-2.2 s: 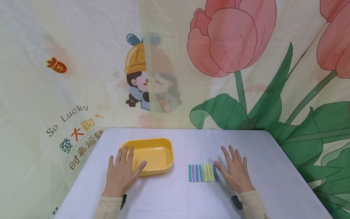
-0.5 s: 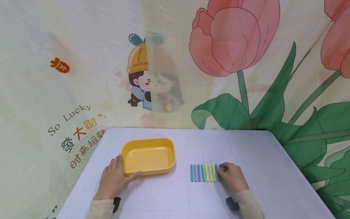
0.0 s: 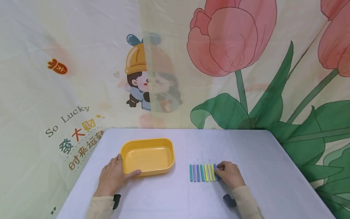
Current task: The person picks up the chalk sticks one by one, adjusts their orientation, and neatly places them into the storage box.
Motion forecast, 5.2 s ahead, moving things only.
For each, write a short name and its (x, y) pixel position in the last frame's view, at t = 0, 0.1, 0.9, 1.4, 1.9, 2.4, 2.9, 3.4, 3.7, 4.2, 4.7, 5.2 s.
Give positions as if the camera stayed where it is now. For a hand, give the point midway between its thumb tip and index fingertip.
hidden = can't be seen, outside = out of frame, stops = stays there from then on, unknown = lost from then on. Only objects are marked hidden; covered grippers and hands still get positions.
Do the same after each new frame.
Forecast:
blue chalk stick: (216, 172) (216, 172) (216, 171) (214, 167) (207, 162) (194, 155) (173, 155) (157, 153) (150, 153) (140, 156) (136, 159) (139, 161)
right hand: (216, 171) (216, 171) (215, 170) (214, 166) (206, 160) (193, 153) (172, 152) (156, 150) (148, 151) (138, 155) (135, 158) (136, 161)

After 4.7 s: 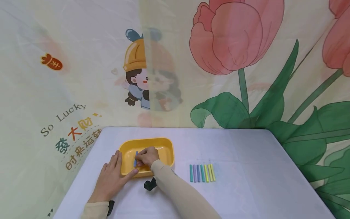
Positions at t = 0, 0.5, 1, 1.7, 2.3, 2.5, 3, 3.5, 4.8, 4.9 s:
right hand: (134, 158) (135, 161) (135, 162) (143, 157) (149, 157) (153, 156) (167, 154) (194, 154) (213, 169) (213, 169)

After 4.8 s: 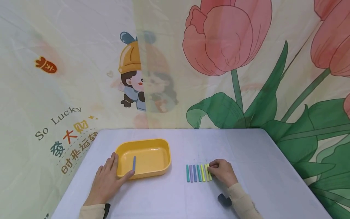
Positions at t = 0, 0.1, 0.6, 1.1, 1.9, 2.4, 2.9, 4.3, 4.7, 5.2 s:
yellow chalk stick: (209, 172) (210, 172) (210, 169) (209, 168) (202, 164) (190, 158) (169, 158) (148, 155) (145, 157) (142, 156)
right hand: (209, 169) (209, 169) (209, 166) (208, 166) (201, 160) (189, 154) (169, 153) (147, 151) (144, 152) (140, 152)

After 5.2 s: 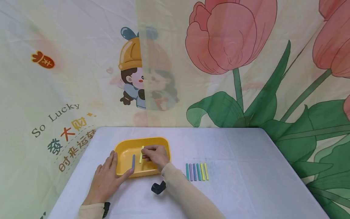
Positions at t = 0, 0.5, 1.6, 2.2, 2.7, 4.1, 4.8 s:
yellow chalk stick: (142, 155) (138, 157) (136, 162) stops
right hand: (140, 150) (136, 153) (136, 158) (136, 158) (139, 158) (161, 157) (173, 161)

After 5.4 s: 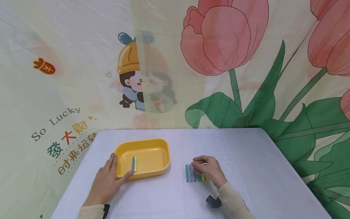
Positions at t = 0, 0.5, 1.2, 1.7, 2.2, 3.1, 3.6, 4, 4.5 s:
yellow chalk stick: (206, 178) (206, 178) (206, 173) (205, 173) (205, 172) (204, 169) (196, 166) (189, 164) (174, 166)
right hand: (191, 163) (205, 162) (205, 170) (204, 170) (205, 170) (203, 166) (195, 163) (187, 161) (172, 161)

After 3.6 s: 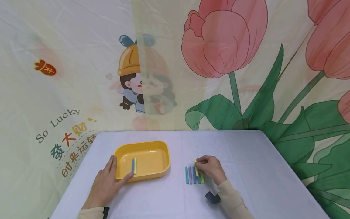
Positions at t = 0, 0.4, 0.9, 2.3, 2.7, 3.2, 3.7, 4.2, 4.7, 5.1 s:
yellow chalk stick: (196, 167) (189, 166) (175, 167) (147, 159) (143, 159) (140, 163) (139, 164) (139, 165) stops
right hand: (195, 165) (188, 163) (173, 163) (145, 155) (142, 156) (139, 161) stops

